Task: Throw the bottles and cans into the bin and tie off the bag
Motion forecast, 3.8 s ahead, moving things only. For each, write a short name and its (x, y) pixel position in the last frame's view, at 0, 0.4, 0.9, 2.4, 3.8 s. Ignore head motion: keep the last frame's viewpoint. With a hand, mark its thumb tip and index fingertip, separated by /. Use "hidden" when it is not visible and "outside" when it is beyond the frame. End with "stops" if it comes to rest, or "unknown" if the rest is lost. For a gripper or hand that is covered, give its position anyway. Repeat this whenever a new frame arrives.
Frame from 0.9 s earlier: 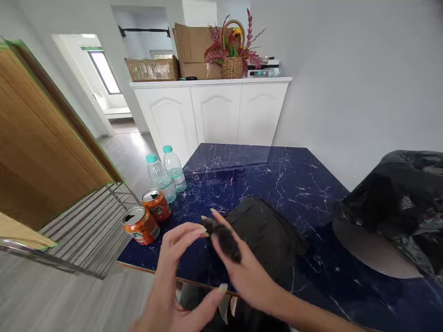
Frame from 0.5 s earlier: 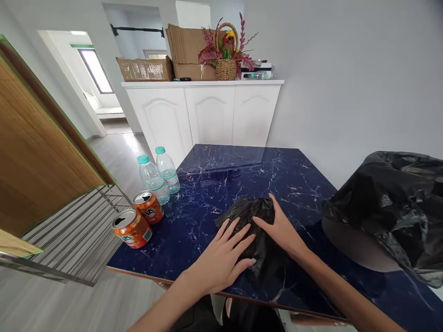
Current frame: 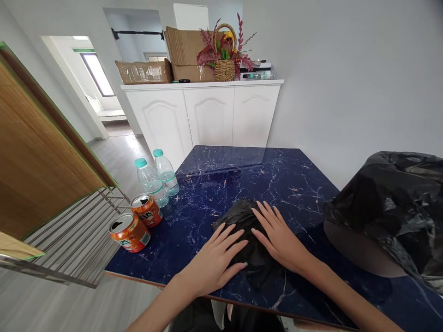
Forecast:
folded black plastic bag: (248, 238) (256, 236) (258, 250) (251, 224) (287, 199)
left hand: (244, 268)/(251, 244) (234, 271)/(239, 238) (236, 238)/(232, 244) (250, 246)/(255, 222) (290, 230)/(278, 220)
right hand: (253, 236)/(249, 211) (261, 275)/(241, 258) (292, 251)/(285, 230) (252, 252)/(247, 226) (329, 262)/(320, 244)

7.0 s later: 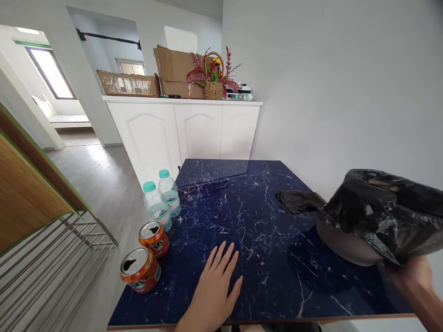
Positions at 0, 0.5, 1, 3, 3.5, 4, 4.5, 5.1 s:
clear bottle with teal cap: (170, 194) (170, 194) (170, 194) (258, 177) (254, 206) (247, 222) (250, 226) (250, 226)
clear bottle with teal cap: (157, 207) (157, 207) (157, 207) (157, 207) (157, 207) (157, 207) (160, 207) (181, 143)
left hand: (239, 280)/(243, 251) (242, 278)/(245, 251) (239, 280)/(240, 255) (310, 138)/(290, 119) (285, 188)/(287, 182) (283, 193)/(273, 199) (183, 170)/(172, 162) (195, 131)/(183, 112)

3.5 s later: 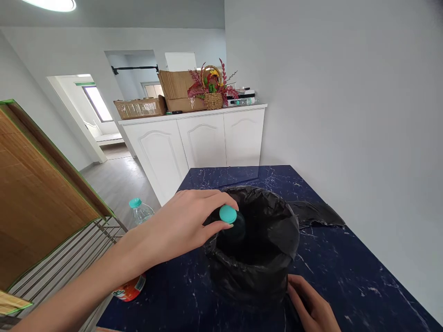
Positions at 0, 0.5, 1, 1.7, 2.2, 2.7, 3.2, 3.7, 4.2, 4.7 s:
clear bottle with teal cap: (232, 227) (227, 241) (231, 246) (231, 246) (231, 246) (231, 246) (231, 246) (231, 246) (231, 246) hidden
clear bottle with teal cap: (143, 216) (143, 216) (148, 223) (149, 171) (252, 226) (248, 257) stops
orange soda can: (142, 254) (142, 254) (142, 254) (142, 254) (142, 254) (142, 254) (145, 254) (175, 244) (234, 225) (234, 225)
left hand: (231, 221)/(237, 213) (238, 223)/(232, 226) (153, 195)/(150, 185) (130, 174)/(122, 158) (259, 235)/(262, 218) (171, 204)/(178, 198) (151, 247)/(146, 234) unknown

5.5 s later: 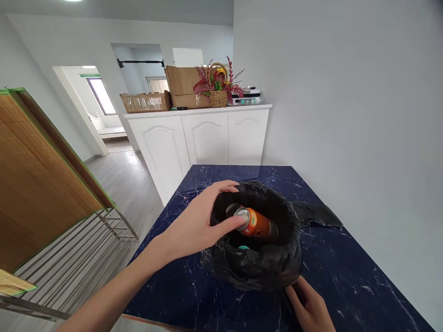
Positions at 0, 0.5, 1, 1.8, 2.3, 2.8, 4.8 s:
black bin liner bag: (253, 240) (248, 242) (260, 225) (255, 187) (253, 173) (219, 74) outside
left hand: (244, 218)/(240, 187) (192, 213)/(203, 242) (200, 175)/(195, 183) (221, 143)/(220, 145) (223, 97)/(218, 109) unknown
right hand: (283, 282)/(276, 272) (298, 251)/(282, 253) (314, 187)/(310, 193) (288, 161)/(294, 163) unknown

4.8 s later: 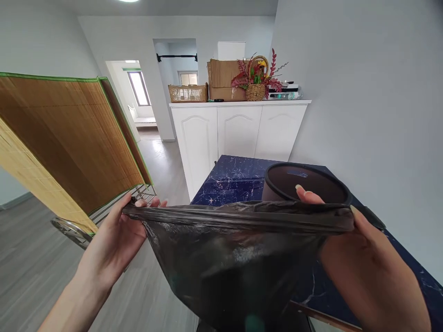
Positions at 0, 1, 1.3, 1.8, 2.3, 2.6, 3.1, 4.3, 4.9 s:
black bin liner bag: (235, 263) (211, 252) (205, 243) (211, 247) (211, 257) (211, 244) (221, 246) (215, 259) (216, 252)
left hand: (139, 191)/(138, 203) (168, 206)/(151, 209) (196, 209)/(179, 203) (201, 233)/(198, 206) (216, 232)/(212, 234) (177, 196)/(187, 200) (190, 195)/(188, 203) (213, 215)/(206, 231) (202, 219)/(208, 215)

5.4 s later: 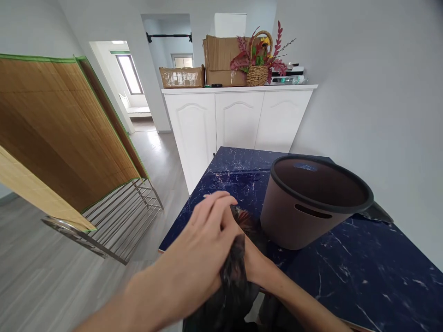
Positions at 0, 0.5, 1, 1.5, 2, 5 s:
black bin liner bag: (230, 281) (238, 272) (232, 269) (234, 266) (226, 264) hidden
left hand: (224, 255)/(251, 235) (235, 250)/(205, 204) (221, 235)/(223, 251) (222, 241)/(221, 250) (233, 210)/(238, 220) (237, 219)/(235, 223)
right hand: (201, 256)/(202, 206) (238, 196)/(213, 227) (236, 235)/(238, 259) (248, 225)/(242, 227) (242, 224)/(232, 223) unknown

